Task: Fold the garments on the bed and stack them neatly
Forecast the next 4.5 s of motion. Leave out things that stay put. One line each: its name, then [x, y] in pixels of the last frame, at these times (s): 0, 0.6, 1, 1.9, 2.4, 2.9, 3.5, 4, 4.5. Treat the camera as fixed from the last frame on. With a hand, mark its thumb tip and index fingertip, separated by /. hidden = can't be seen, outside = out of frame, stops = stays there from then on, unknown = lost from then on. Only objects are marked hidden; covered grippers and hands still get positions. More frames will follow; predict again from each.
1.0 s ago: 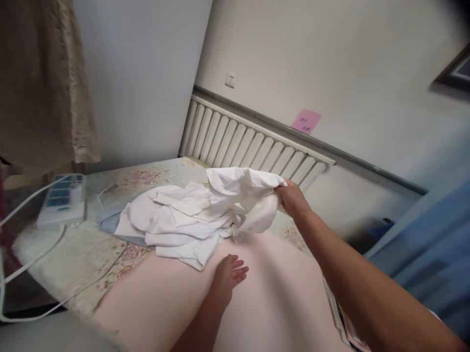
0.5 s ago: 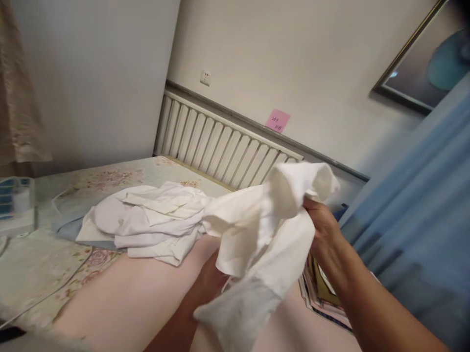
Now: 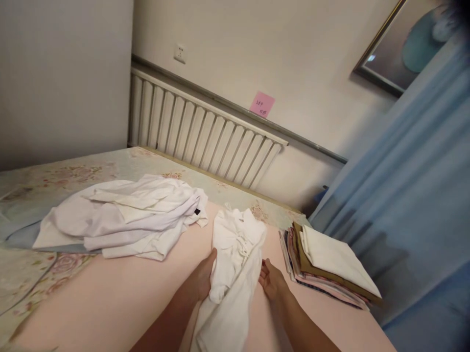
white dress with drawstring: [234, 274] [233, 276] [233, 276] [242, 288] [243, 294] [242, 295] [243, 295] [243, 293] [241, 283]
left hand: [221, 246]/[232, 258] [228, 262]/[228, 263] [229, 266]/[229, 264] [228, 266]/[227, 263] [224, 269]/[223, 265] [221, 267]/[218, 267] [220, 268]/[218, 268] [221, 263]/[218, 267] [220, 263]/[221, 262]
right hand: [262, 258]/[261, 261] [254, 280]/[246, 267] [247, 292]/[235, 286] [281, 322]/[282, 332] [297, 342]/[293, 335] [263, 343]/[255, 333] [219, 344]/[219, 332] outside [229, 324]/[223, 316]

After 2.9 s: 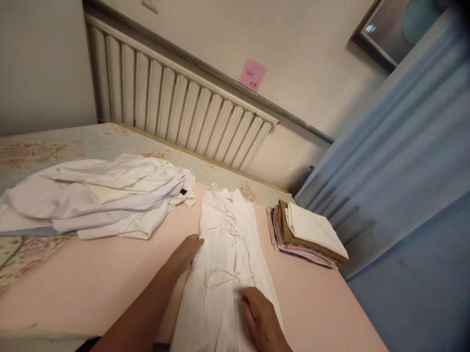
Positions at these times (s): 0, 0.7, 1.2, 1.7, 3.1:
white dress with drawstring: [227, 266] [228, 266] [228, 265] [227, 256] [225, 255]
right hand: [244, 303]/[238, 295] [205, 307]/[204, 298] [199, 334]/[195, 317] [214, 291]/[209, 284] [209, 201]/[207, 194]

